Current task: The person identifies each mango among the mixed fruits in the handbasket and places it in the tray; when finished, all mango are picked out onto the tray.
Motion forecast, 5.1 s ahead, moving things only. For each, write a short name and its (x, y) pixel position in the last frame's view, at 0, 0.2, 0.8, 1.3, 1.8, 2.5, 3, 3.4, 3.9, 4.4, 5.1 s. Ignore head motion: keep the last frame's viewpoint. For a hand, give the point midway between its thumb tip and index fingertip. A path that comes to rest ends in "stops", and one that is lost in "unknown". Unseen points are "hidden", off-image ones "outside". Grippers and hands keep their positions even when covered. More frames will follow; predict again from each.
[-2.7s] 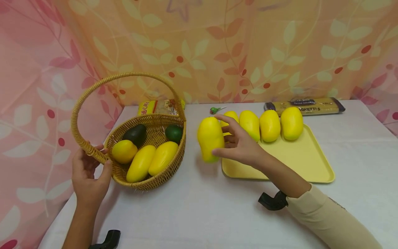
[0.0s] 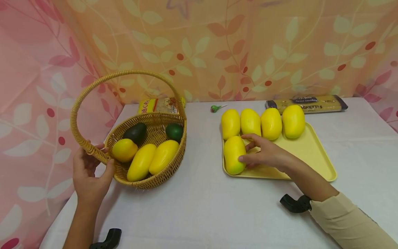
yellow mango: (124, 150) (124, 150) (124, 150) (124, 150) (124, 150) (123, 149) (132, 147) (151, 146) (145, 150) (145, 146) (147, 146)
right hand: (241, 148) (240, 149) (242, 147) (207, 142) (133, 148) (120, 149) (133, 145) (152, 145) (146, 148) (146, 145) (148, 147)

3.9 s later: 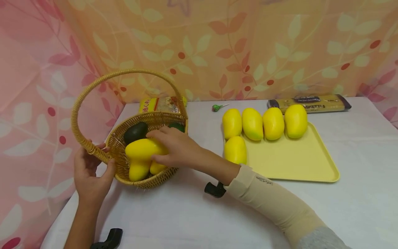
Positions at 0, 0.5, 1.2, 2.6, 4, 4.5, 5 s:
yellow mango: (146, 150) (146, 145) (148, 146) (156, 140) (250, 139) (262, 149) (259, 155)
right hand: (148, 148) (147, 144) (149, 147) (158, 138) (258, 134) (270, 141) (266, 147)

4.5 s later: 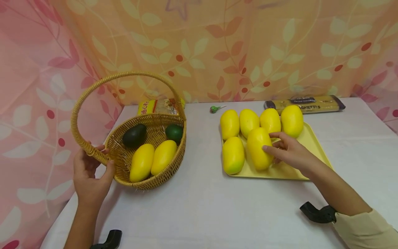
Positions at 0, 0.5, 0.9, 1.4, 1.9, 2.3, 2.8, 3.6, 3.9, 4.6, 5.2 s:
yellow mango: (164, 158) (164, 158) (164, 158) (164, 158) (161, 158) (158, 158) (155, 155) (149, 148) (152, 145) (174, 143) (200, 147)
right hand: (266, 141) (263, 147) (264, 147) (245, 139) (161, 153) (151, 156) (144, 152) (141, 144) (145, 142) (167, 135) (195, 141)

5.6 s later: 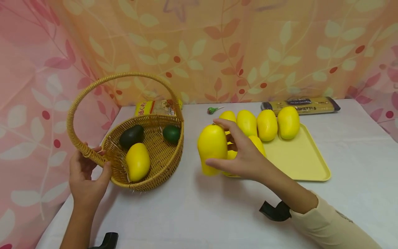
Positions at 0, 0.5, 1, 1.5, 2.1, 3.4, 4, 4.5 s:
yellow mango: (212, 149) (235, 148) (277, 142) (280, 152) (279, 155) (276, 156) stops
right hand: (210, 142) (234, 137) (274, 128) (278, 140) (279, 144) (147, 155) (126, 156) (124, 158)

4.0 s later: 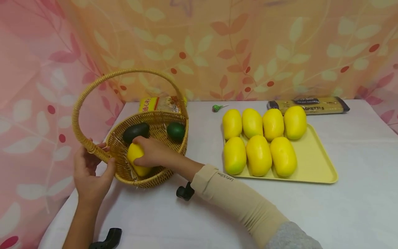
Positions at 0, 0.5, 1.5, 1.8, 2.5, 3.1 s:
yellow mango: (139, 159) (137, 159) (147, 157) (167, 152) (225, 149) (266, 141)
right hand: (130, 153) (128, 155) (140, 151) (162, 146) (221, 141) (268, 132)

